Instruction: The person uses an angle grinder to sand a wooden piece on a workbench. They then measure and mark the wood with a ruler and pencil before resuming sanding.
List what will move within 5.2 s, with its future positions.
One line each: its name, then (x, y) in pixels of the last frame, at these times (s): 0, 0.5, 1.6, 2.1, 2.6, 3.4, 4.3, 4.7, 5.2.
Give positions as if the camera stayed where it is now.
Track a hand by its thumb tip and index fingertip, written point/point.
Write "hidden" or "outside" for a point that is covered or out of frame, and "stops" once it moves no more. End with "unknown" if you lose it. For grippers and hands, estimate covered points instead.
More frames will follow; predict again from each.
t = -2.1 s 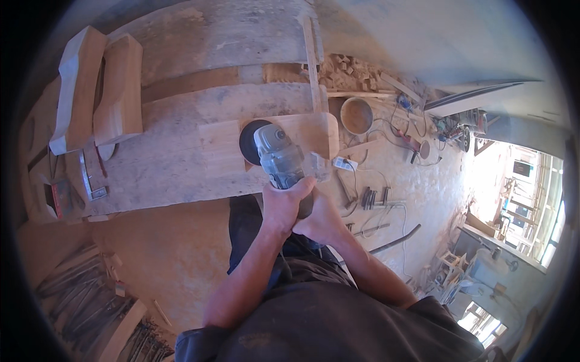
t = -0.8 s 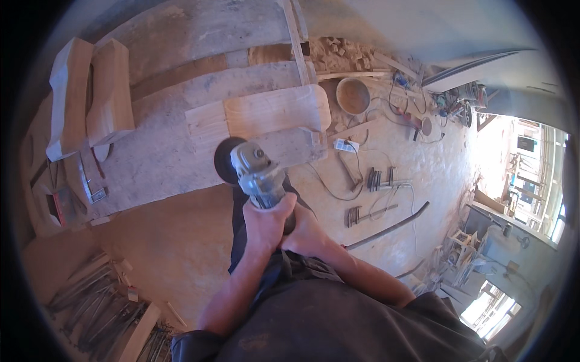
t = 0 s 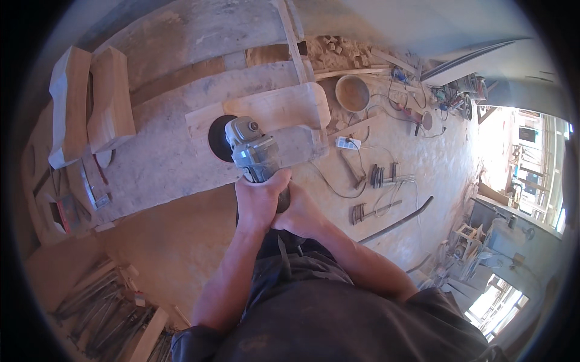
gray angle grinder: (256, 157) (252, 145) (259, 166) (294, 166) (280, 168) (277, 166) (275, 161) (288, 158) (279, 154)
left hand: (284, 173)/(281, 173) (278, 163)/(275, 166) (286, 178)/(282, 179) (318, 185)/(313, 182) (307, 184)/(303, 180) (305, 182)/(302, 179) (307, 177)/(305, 172) (316, 176)/(314, 172) (307, 170)/(305, 167)
right hand: (267, 223)/(271, 193) (260, 211)/(262, 182) (267, 228)/(271, 195) (303, 234)/(302, 206) (289, 227)/(295, 197) (287, 225)/(293, 187) (288, 221)/(297, 177) (292, 215)/(304, 182) (289, 213)/(296, 180)

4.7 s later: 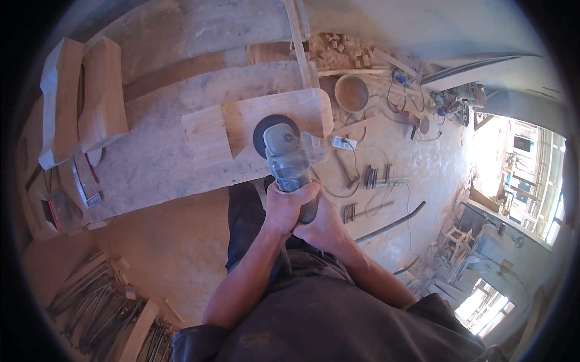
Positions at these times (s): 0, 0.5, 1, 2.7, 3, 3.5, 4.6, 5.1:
gray angle grinder: (288, 165) (279, 160) (275, 156) (277, 137) (283, 138) (276, 131) stops
left hand: (316, 185)/(314, 180) (308, 180)/(305, 175) (306, 175)/(302, 170) (306, 153)/(302, 146) (310, 156)/(307, 149) (305, 146)/(300, 142) (185, 106)/(194, 116) (185, 106)/(194, 118)
right hand: (290, 223)/(302, 189) (287, 221)/(294, 187) (286, 218)/(297, 174) (286, 199)/(294, 163) (290, 201)/(298, 164) (283, 195)/(292, 158) (287, 188)/(293, 156) (286, 185)/(294, 155)

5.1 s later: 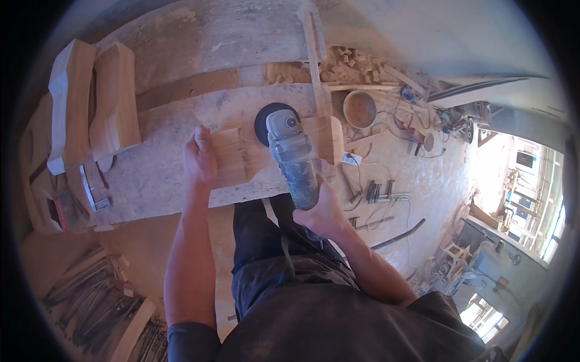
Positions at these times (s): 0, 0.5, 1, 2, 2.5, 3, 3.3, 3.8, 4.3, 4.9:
gray angle grinder: (293, 156) (281, 157) (298, 153) (280, 157) (299, 154) (286, 172) (285, 177) (282, 181) (285, 183) (282, 177)
right hand: (296, 209)/(305, 178) (289, 217)/(297, 183) (298, 207)/(312, 176) (286, 217)/(293, 185) (298, 210)/(313, 179) (288, 228)/(299, 196) (290, 233)/(300, 201) (290, 237)/(297, 206) (292, 236)/(300, 207) (290, 233)/(297, 202)

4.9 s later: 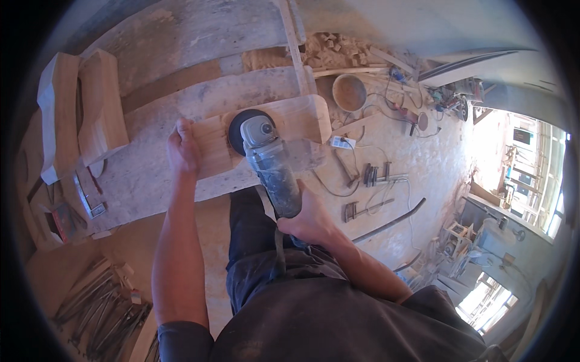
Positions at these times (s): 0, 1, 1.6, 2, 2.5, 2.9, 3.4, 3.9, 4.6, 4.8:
gray angle grinder: (269, 161) (272, 172) (277, 178) (277, 182) (274, 180) (287, 171) (281, 167) (282, 176) (382, 168) (390, 178)
carved wooden block with rounded end: (254, 131) (252, 130) (253, 128) (254, 128) (254, 125) (253, 128) (249, 128) (258, 124) (271, 123) (265, 115)
left hand: (181, 117)/(191, 125) (181, 115)/(191, 123) (181, 115)/(191, 124) (180, 115)/(190, 123) (178, 115)/(188, 121) (178, 115)/(188, 123) (178, 117)/(191, 124) (177, 118)/(189, 123) (220, 170)/(220, 132) (213, 146)/(224, 109)
right hand: (281, 218)/(287, 186) (285, 228)/(290, 196) (286, 234)/(292, 202) (288, 236)/(293, 205) (289, 234)/(296, 204) (295, 224)/(306, 194) (289, 219)/(300, 189) (292, 231)/(301, 201) (358, 218)/(354, 202) (367, 224)/(364, 208)

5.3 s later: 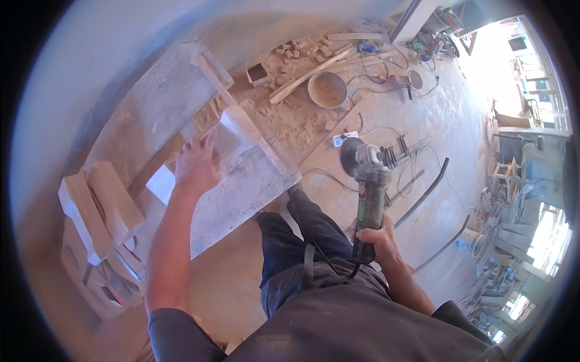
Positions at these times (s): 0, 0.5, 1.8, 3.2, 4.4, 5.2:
gray angle grinder: (372, 183) (369, 161) (283, 192) (244, 188) (227, 220) (278, 199)
carved wooden block with rounded end: (204, 152) (216, 182) stops
left hand: (215, 171)/(208, 128) (220, 194)/(204, 195) (308, 218)/(308, 204) (270, 211)/(274, 202) (256, 235)/(254, 224) (302, 220)/(301, 213)
right hand: (360, 235)/(359, 221) (361, 206)/(359, 194) (296, 249)/(299, 218) (272, 242)/(273, 210) (262, 266)/(259, 228) (300, 255)/(300, 214)

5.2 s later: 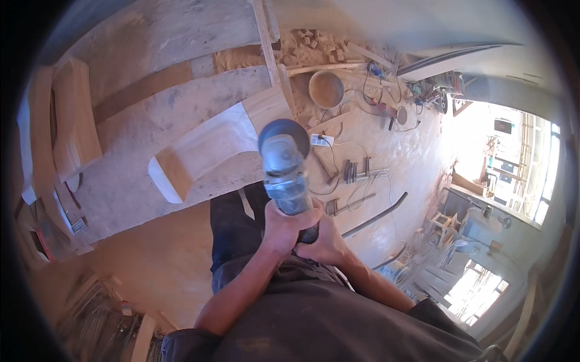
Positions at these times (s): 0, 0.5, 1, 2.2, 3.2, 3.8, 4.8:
gray angle grinder: (286, 181) (284, 180) (281, 176) (230, 188) (222, 192) (222, 184) (365, 174)
carved wooden block with rounded end: (217, 140) (217, 140) (217, 140) (217, 140) (217, 140) (217, 140) (210, 105)
left hand: (316, 211)/(314, 204) (319, 211)/(317, 201) (317, 205)/(315, 196) (271, 214)/(267, 201) (256, 218)/(256, 208) (254, 213)/(256, 203) (194, 128)/(207, 81)
right hand: (294, 246)/(298, 202) (299, 247)/(299, 211) (299, 242)/(299, 200) (263, 251)/(256, 204) (248, 255)/(240, 210) (245, 250)/(236, 210) (343, 216)/(340, 202)

